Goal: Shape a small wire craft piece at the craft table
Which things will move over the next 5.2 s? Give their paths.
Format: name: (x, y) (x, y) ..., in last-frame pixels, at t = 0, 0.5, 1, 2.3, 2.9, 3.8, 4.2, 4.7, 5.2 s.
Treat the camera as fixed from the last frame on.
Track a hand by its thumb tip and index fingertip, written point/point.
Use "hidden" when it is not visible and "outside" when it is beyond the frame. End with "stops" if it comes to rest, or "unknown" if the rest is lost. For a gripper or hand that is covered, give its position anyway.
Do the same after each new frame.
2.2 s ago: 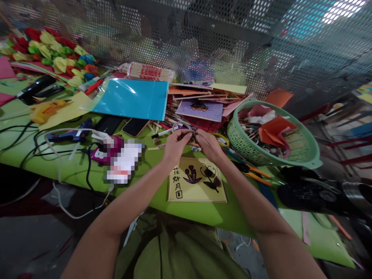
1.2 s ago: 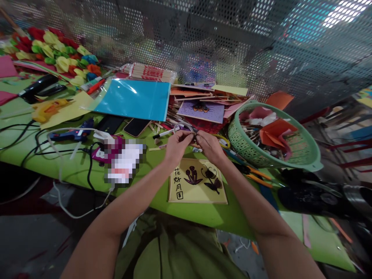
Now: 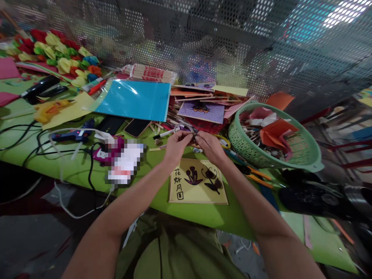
small thin wire craft piece: (193, 134) (194, 134) (194, 134) (178, 124) (175, 124) (176, 124) (180, 125) (184, 127) (189, 128)
white tape roll: (183, 129) (183, 129) (183, 129) (183, 129) (183, 129) (186, 131) (194, 131) (193, 131) (199, 135)
red-handled scissors: (196, 133) (197, 134) (197, 134) (200, 145) (202, 146) stops
left hand: (194, 135)/(193, 137) (195, 135)/(192, 137) (195, 136)/(192, 137) (179, 125)/(178, 126) (177, 124)/(175, 124) (179, 125)/(177, 125) (183, 126)/(182, 127) (187, 128)/(185, 129) (190, 129)/(189, 129)
right hand: (195, 137)/(201, 145) (197, 138)/(201, 145) (198, 139)/(202, 145) (197, 136)/(193, 136) (201, 134)/(199, 137) (189, 142)/(187, 142) (195, 137)/(195, 138) (195, 138)/(193, 136) (196, 137)/(194, 133)

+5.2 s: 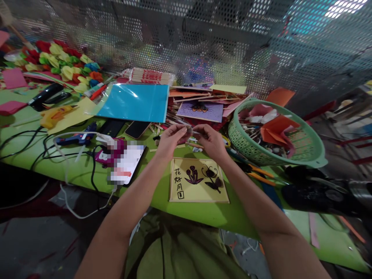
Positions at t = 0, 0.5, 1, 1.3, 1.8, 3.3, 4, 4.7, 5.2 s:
white tape roll: (195, 134) (196, 138) (198, 137) (199, 138) (199, 137) (200, 135) (201, 134) (186, 122) (180, 121)
red-handled scissors: (199, 146) (199, 146) hidden hidden hidden hidden hidden (210, 143) (209, 139)
left hand: (188, 129)/(188, 129) (185, 127)/(184, 127) (189, 133)/(190, 130) (191, 134)/(192, 131) (192, 136)/(193, 132) (191, 131)/(192, 130) (193, 132)/(191, 133) (175, 121)/(173, 124) (169, 121)/(169, 122)
right hand: (195, 136)/(192, 132) (196, 133)/(198, 133) (195, 134)/(196, 136) (195, 133)/(197, 135) (195, 133)/(197, 136) (193, 132)/(195, 134) (197, 134)/(195, 130) (215, 141)/(214, 137) (211, 144)/(211, 132)

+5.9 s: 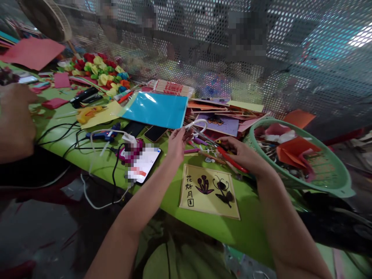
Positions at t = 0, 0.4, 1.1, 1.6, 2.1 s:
red-handled scissors: (221, 152) (220, 152) (217, 152) (214, 149) (215, 150)

